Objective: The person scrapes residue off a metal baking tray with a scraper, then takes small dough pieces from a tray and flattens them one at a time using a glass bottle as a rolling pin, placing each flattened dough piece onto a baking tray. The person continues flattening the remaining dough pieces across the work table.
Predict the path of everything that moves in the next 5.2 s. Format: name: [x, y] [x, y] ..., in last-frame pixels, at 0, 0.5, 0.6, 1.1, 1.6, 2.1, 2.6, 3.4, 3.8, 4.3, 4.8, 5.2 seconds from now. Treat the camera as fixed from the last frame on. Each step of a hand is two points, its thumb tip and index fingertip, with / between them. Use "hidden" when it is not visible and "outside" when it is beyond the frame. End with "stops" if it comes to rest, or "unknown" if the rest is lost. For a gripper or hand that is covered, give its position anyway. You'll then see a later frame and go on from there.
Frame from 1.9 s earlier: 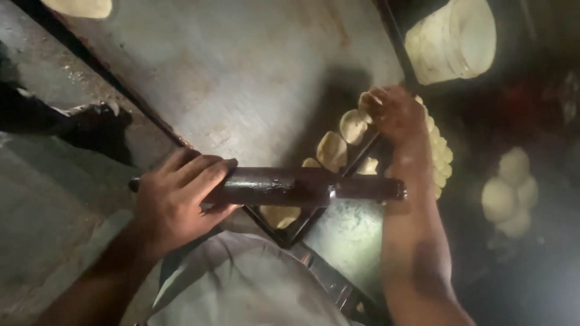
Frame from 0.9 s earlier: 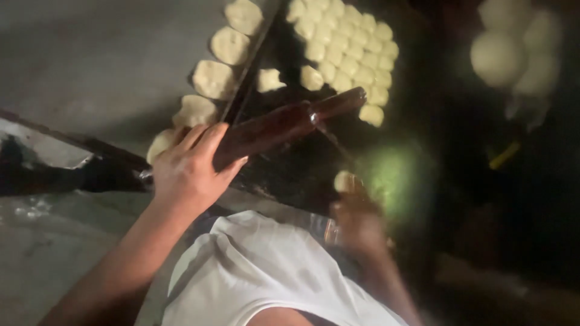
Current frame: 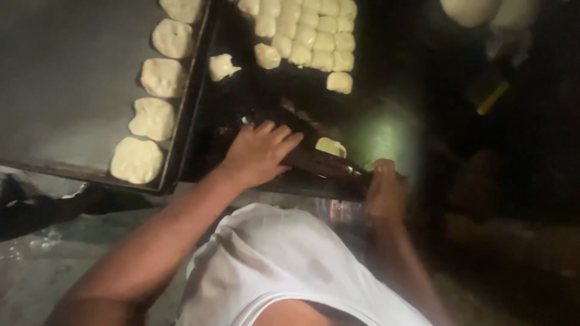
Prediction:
dark brown rolling pin: [308, 163] [236, 203] [204, 196] [82, 217] [56, 206] [91, 179] [213, 156] [330, 154] [310, 216] [65, 198] outside outside
pale dough piece: [331, 149] [337, 186] [318, 174] [185, 2] outside [207, 20] stops
pale dough piece: [223, 66] [223, 66] [223, 66] [223, 66] [223, 66] [253, 92] [340, 179] [340, 179] [343, 186] [247, 194] [74, 214] [65, 200]
left hand: [286, 171]/[296, 137] [208, 223]/[219, 181] [177, 221]/[167, 178] [73, 247]/[43, 210] [43, 242]/[8, 208] [80, 205]/[34, 181] [200, 183]/[177, 153] [324, 149]/[311, 131] [286, 214]/[306, 192] [78, 238]/[22, 227] outside outside
right hand: [380, 170]/[378, 163] [341, 172]/[346, 165] [323, 155]/[327, 151] [183, 27]/[184, 9] outside [258, 102]/[256, 91] [345, 194]/[346, 166] [401, 149]/[398, 149] [354, 185]/[359, 172] [261, 178]/[261, 166] [111, 192]/[90, 190] [188, 148]/[178, 130]

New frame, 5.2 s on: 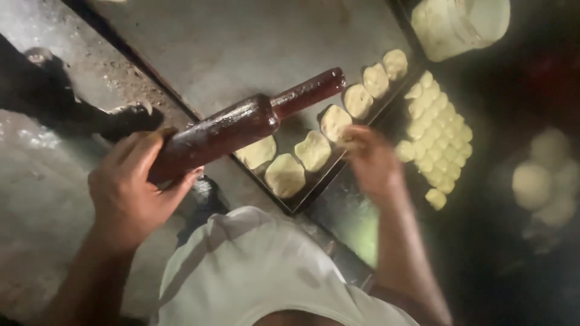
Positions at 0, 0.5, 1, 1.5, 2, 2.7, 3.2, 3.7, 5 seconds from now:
dark brown rolling pin: [216, 138] [321, 142] [426, 185] [427, 198] [384, 241] [231, 137] [226, 130] [321, 120] [425, 203]
pale dough piece: [405, 151] [464, 236] [426, 236] [431, 227] [419, 234] [301, 132] [278, 137] [282, 104] [282, 104]
pale dough piece: [436, 198] [436, 198] [436, 198] [436, 198] [436, 198] [436, 198] [436, 198] [456, 193] [437, 230]
left hand: [197, 165]/[173, 130] [297, 161]/[296, 130] [398, 189]/[417, 164] [433, 201]/[429, 177] [359, 229]/[392, 222] [210, 165]/[181, 132] [207, 161]/[179, 132] [297, 148]/[288, 115] [445, 180]/[434, 161]
right hand: [348, 148]/[346, 129] [465, 238]/[473, 215] [405, 260]/[426, 239] [481, 233]/[480, 228] [429, 233]/[434, 228] [304, 150]/[298, 141] [296, 126]/[291, 118] [461, 203]/[464, 192] [503, 215]/[491, 217]

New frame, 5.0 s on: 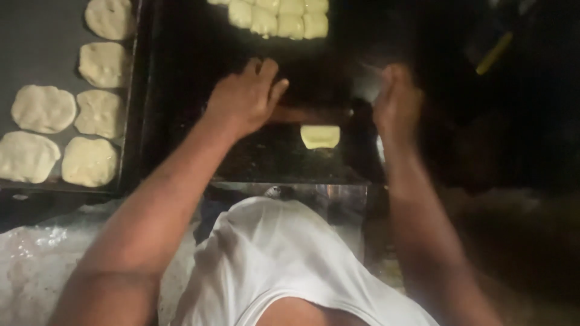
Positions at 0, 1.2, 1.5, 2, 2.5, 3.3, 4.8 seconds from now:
dark brown rolling pin: [299, 114] [233, 199] [107, 206] [37, 257] outside [112, 153] [164, 210]
pale dough piece: [320, 136] [324, 152] [288, 165] [17, 113] [30, 102] stops
pale dough piece: hidden hidden hidden hidden hidden [302, 156] [292, 166]
left hand: [285, 81]/[269, 67] [209, 199]/[224, 175] [94, 238]/[49, 204] [38, 285]/outside outside [93, 182]/[47, 154] [130, 242]/[124, 196]
right hand: [390, 67]/[387, 75] [345, 153]/[344, 151] [303, 143]/[302, 129] [83, 124]/[57, 114] [90, 38]/[101, 27] [313, 166]/[310, 134] [303, 171]/[304, 162]

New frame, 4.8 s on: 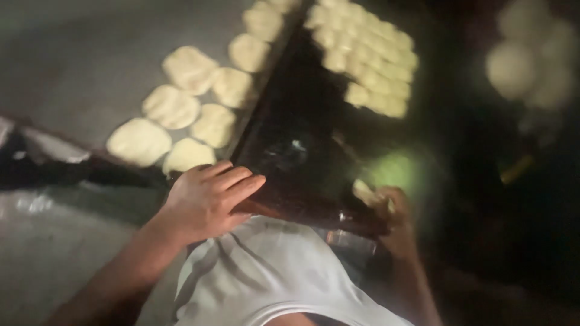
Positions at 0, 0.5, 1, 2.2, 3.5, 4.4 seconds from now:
dark brown rolling pin: [288, 201] [192, 201] [203, 188] [368, 182] [212, 204] [290, 172]
pale dough piece: [367, 193] [218, 27] [219, 43] stops
pale dough piece: [357, 94] [357, 94] [369, 99] [377, 196] [255, 8] [239, 9]
pale dough piece: hidden hidden hidden [389, 109] [389, 109] [430, 173]
left hand: [247, 221]/[261, 180] [163, 226]/[147, 186] [170, 213]/[151, 173] [343, 183]/[351, 151] [187, 228]/[170, 190] [265, 199]/[254, 162]
right hand: [375, 199]/[378, 192] [234, 52]/[230, 43] [358, 97]/[353, 83] [437, 196]/[432, 197] [275, 35]/[269, 20] [421, 176]/[431, 154]

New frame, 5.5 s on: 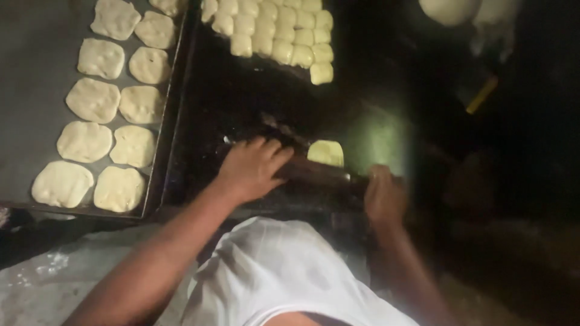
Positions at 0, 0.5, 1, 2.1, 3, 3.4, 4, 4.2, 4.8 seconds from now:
dark brown rolling pin: [306, 169] [221, 204] [93, 224] [249, 149] [312, 167] [276, 213] [124, 279] [80, 299] [69, 272]
pale dough piece: [325, 154] [329, 176] outside [158, 10] stops
pale dough piece: [322, 73] [322, 73] [322, 73] [322, 73] [322, 73] [330, 173] [65, 177] [1, 229] [9, 202]
left hand: [288, 174]/[289, 141] [190, 227]/[191, 186] [74, 262]/[36, 229] [228, 173]/[211, 142] [294, 178]/[298, 143] [244, 217]/[263, 188] [103, 310]/[53, 288] outside/[16, 319] [50, 306]/outside
right hand: [377, 166]/[376, 162] [337, 158]/[336, 153] [127, 17]/[114, 7] [340, 176]/[350, 146] [383, 174]/[381, 171] [339, 170]/[345, 160] [67, 177]/[57, 168] [14, 225]/[20, 221] [155, 126]/[140, 108]

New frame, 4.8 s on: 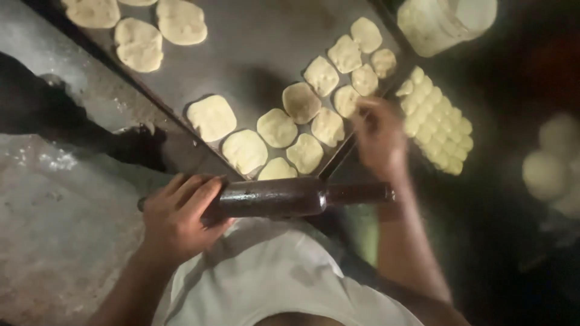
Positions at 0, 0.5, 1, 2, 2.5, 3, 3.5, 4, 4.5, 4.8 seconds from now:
dark brown rolling pin: [267, 198] [338, 181] [408, 183] [376, 237] [304, 219] [257, 202] [349, 188] [421, 183] [436, 196] [417, 220]
pale dough piece: hidden [461, 207] [416, 222] [405, 217] [290, 134] [267, 86] stops
pale dough piece: hidden hidden hidden hidden hidden hidden [483, 166] [453, 233] [473, 229] [473, 229]
left hand: [231, 214]/[222, 179] [311, 196]/[308, 164] [381, 192]/[391, 164] [343, 232]/[374, 210] [256, 231]/[261, 192] [224, 221]/[217, 186] [314, 200]/[318, 168] [392, 188]/[406, 159] [428, 193]/[423, 172] [404, 223]/[414, 195]
right hand: [354, 122]/[355, 104] [457, 205]/[464, 191] [399, 245]/[417, 224] [415, 222]/[420, 215] [307, 143]/[307, 135] [344, 132]/[332, 119] [490, 167]/[498, 153] [412, 240]/[430, 228] [489, 226]/[487, 221] [472, 253]/[467, 247]

